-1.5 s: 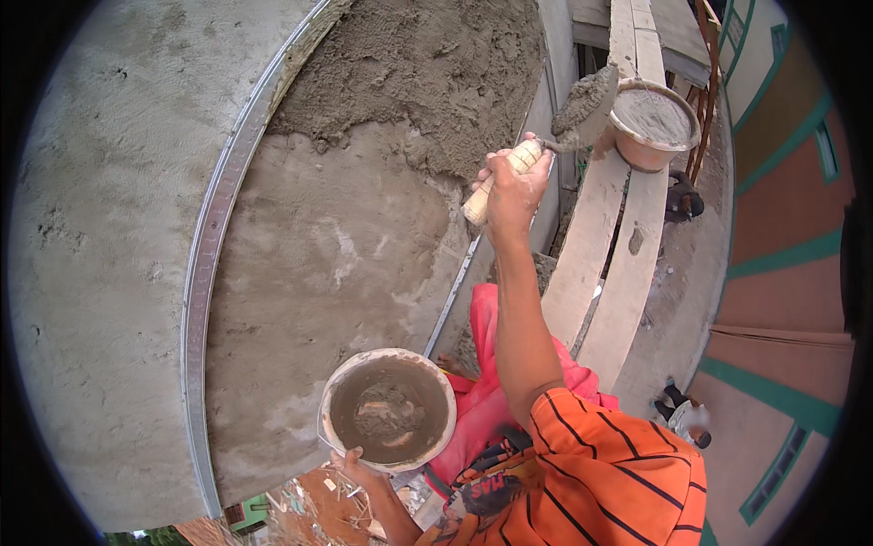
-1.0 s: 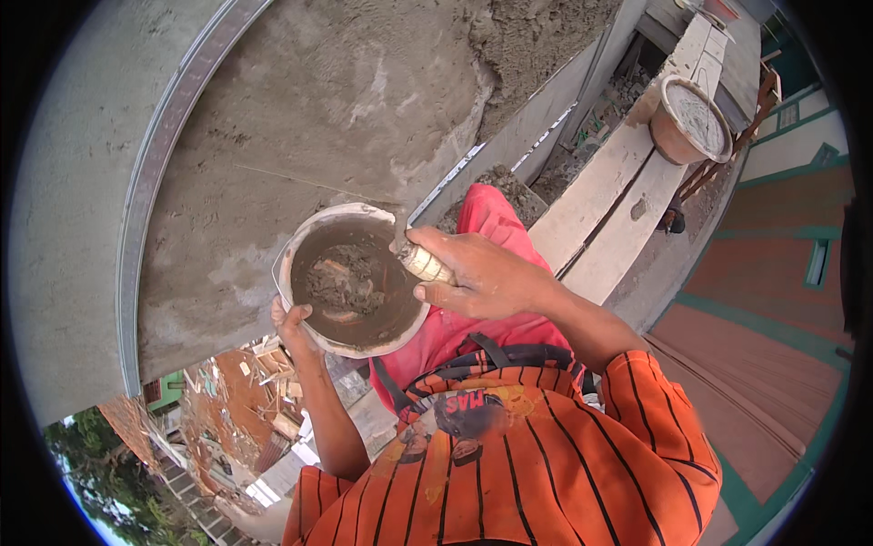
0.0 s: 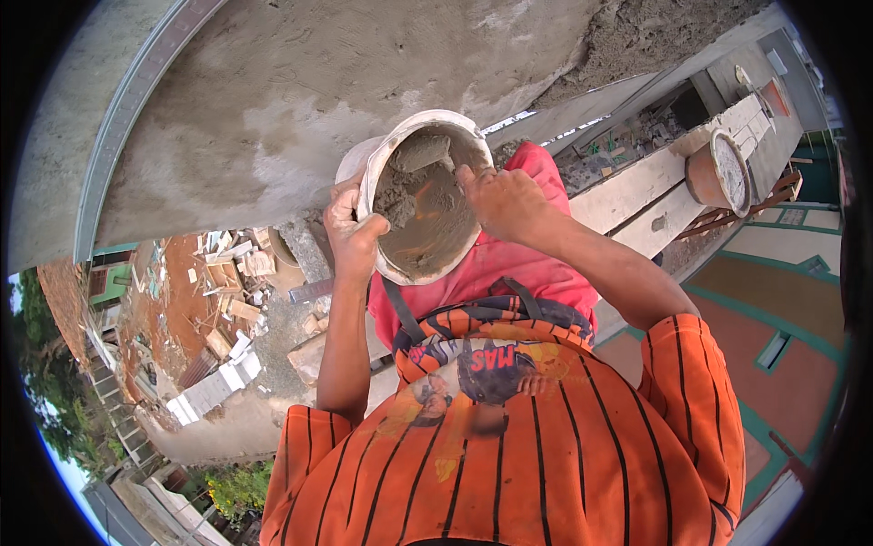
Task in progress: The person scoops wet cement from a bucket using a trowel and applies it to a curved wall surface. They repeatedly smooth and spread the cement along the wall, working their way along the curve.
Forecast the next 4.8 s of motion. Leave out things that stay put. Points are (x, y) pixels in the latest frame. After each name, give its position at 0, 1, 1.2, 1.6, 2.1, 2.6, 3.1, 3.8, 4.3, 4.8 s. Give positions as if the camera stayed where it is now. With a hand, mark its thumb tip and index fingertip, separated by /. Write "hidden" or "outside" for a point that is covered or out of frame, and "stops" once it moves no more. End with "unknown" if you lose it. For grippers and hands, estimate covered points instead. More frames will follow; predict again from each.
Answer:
pointed trowel with pale handle: (436, 157) (507, 216) (483, 228) (439, 225) (666, 120) outside (598, 69) (578, 12) (577, 9) (668, 150)
cement-stained orange bucket: (416, 195) (455, 204) (464, 208) (412, 174) (371, 193) (367, 221) (377, 214) stops
left hand: (374, 224)/(372, 187) (438, 259)/(422, 250) (429, 251)/(409, 237) (341, 214)/(323, 181) (302, 226)/(284, 198) (309, 252)/(293, 220) (321, 243)/(301, 207) (318, 245)/(295, 212) (313, 241)/(294, 211) (313, 237)/(294, 206)
right hand: (485, 212)/(477, 187) (517, 234)/(521, 220) (499, 253)/(498, 240) (459, 263)/(459, 265) (618, 146)/(639, 112) (475, 35)/outside (565, 59)/(573, 58) outside (536, 11)/(547, 5) (612, 81)/(639, 96)

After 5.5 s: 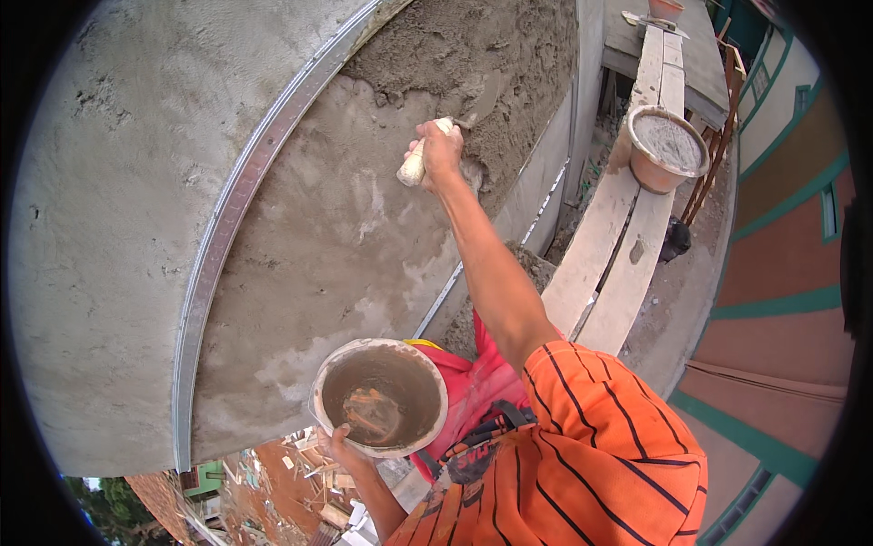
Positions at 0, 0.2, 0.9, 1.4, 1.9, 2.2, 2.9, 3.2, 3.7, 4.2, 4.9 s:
pointed trowel with pale handle: (461, 120) (433, 115) (598, 226) (416, 365) (424, 396) (434, 358) (413, 417) (401, 318) (381, 232) (464, 149) (403, 146)
cement-stained orange bucket: (379, 397) (381, 394) (377, 398) (384, 392) (388, 393) (395, 391) (382, 386) (377, 383) (388, 379) stops
left hand: (346, 430)/(327, 413) (345, 426)/(328, 410) (341, 428)/(323, 410) (351, 420)/(338, 401) (361, 420)/(350, 398) (388, 417)/(376, 414) (351, 414)/(339, 395) (339, 415)/(327, 400) (354, 410)/(340, 392) stops
right hand: (424, 127)/(428, 127) (388, 136)/(402, 124) (492, 190)/(528, 184) (472, 390)/(459, 372) (462, 397)/(450, 387) (467, 380)/(464, 370) (443, 433)/(436, 433) (431, 385)/(418, 368) (399, 278)/(407, 261) (434, 136)/(437, 139) (388, 150)/(389, 152)

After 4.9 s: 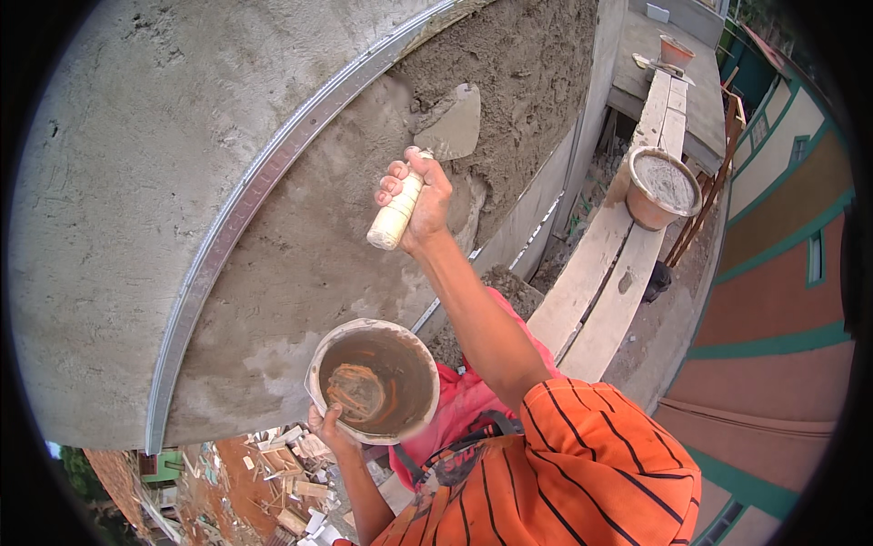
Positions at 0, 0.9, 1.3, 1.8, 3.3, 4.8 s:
pointed trowel with pale handle: (430, 153) (405, 289) (405, 340) (379, 376) (361, 411) (496, 331)
cement-stained orange bucket: (372, 381) (365, 395) (292, 505) outside (422, 545) hidden
left hand: (338, 410)/(325, 391) (344, 422)/(336, 414) (307, 541)/(299, 540) outside (482, 545)/(473, 540) (405, 464)/(402, 457)
right hand: (416, 154)/(415, 157) (402, 361)/(405, 348) (429, 377)/(426, 363) (419, 407)/(411, 395) (402, 430)/(396, 422) (490, 376)/(492, 363)

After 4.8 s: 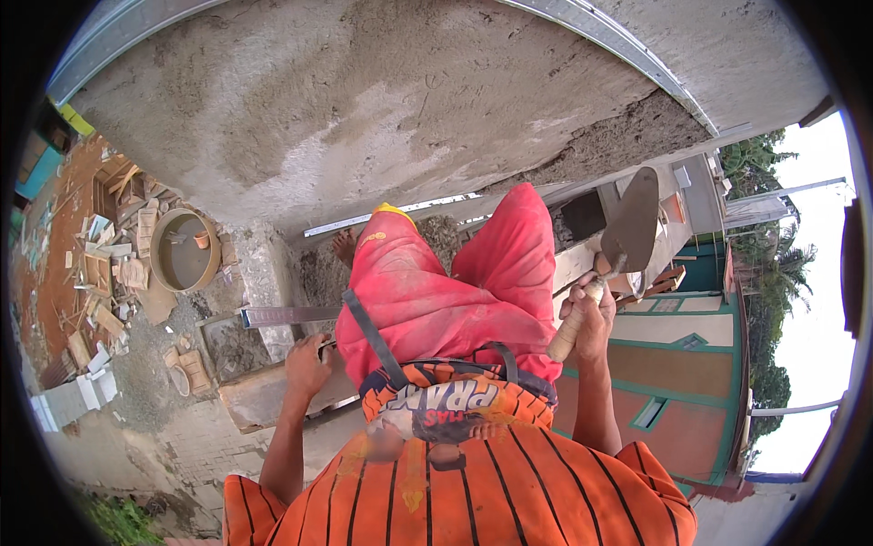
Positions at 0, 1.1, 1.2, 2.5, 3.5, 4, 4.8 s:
pointed trowel with pale handle: (614, 262) (551, 200) (548, 189) (673, 264) (687, 236) (730, 199) (687, 206)
orange bucket full of cement: (628, 283) (628, 283) (628, 283) (628, 283) (622, 236) (642, 196) (545, 248)
left hand: (326, 348)/(325, 338) (302, 353)/(297, 348) (301, 353)/(296, 349) (297, 353)/(286, 349) (379, 324)/(369, 319) (611, 204)/(605, 189) (497, 300)/(490, 267)
right hand: (578, 291)/(580, 283) (559, 205)/(558, 203) (558, 200)/(558, 198) (661, 268)/(656, 270) (678, 240)/(676, 243) (728, 202)/(723, 203) (703, 238)/(687, 221)

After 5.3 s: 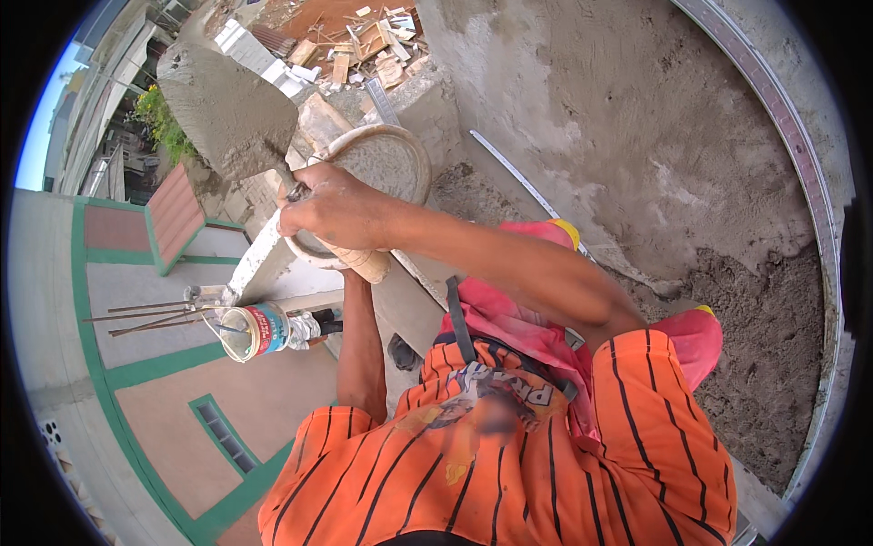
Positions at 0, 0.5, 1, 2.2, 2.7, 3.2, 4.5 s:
pointed trowel with pale handle: (266, 153) (464, 105) (542, 172) hidden (589, 272) (579, 253) (559, 290)
orange bucket full of cement: (371, 171) (346, 216) stops
left hand: (331, 224)/(328, 216) (423, 282)/(400, 262) (421, 285)/(400, 262) (534, 150)/(541, 128) (549, 173)/(555, 138) (547, 165)/(545, 128) (476, 236)/(473, 222)
right hand: (289, 236)/(286, 232) (467, 156)/(479, 148) (548, 206)/(551, 195) (584, 333)/(588, 319) (606, 296)/(607, 279) (588, 290)/(592, 273) (562, 313)/(566, 304)

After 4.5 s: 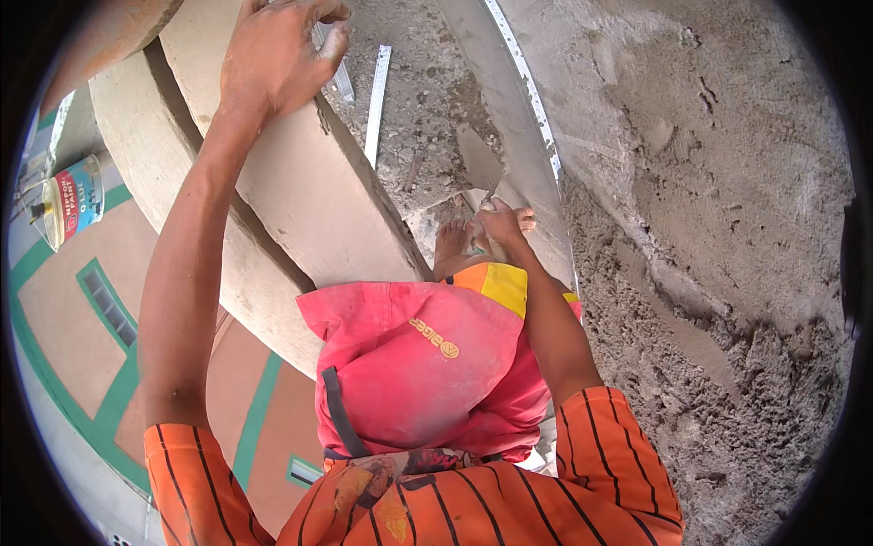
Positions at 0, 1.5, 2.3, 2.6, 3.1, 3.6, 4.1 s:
pointed trowel with pale handle: (484, 177) (497, 176) (423, 154) (426, 155) (438, 63) (438, 30) (468, 207)
dark flat metal chisel: hidden hidden hidden hidden (391, 118) (297, 46) (278, 60)
left hand: (335, 36)/(341, 10) (327, 53)/(334, 29) (318, 41)/(293, 37) (307, 43)/(293, 34) (349, 63)/(316, 35) (332, 35)/(305, 58) (302, 40)/(261, 66)
right hand: (478, 212)/(489, 200) (475, 195)/(495, 193) (409, 182)/(420, 179) (413, 183)/(424, 181) (393, 135)/(415, 122) (398, 79)/(409, 90) (447, 206)/(458, 211)

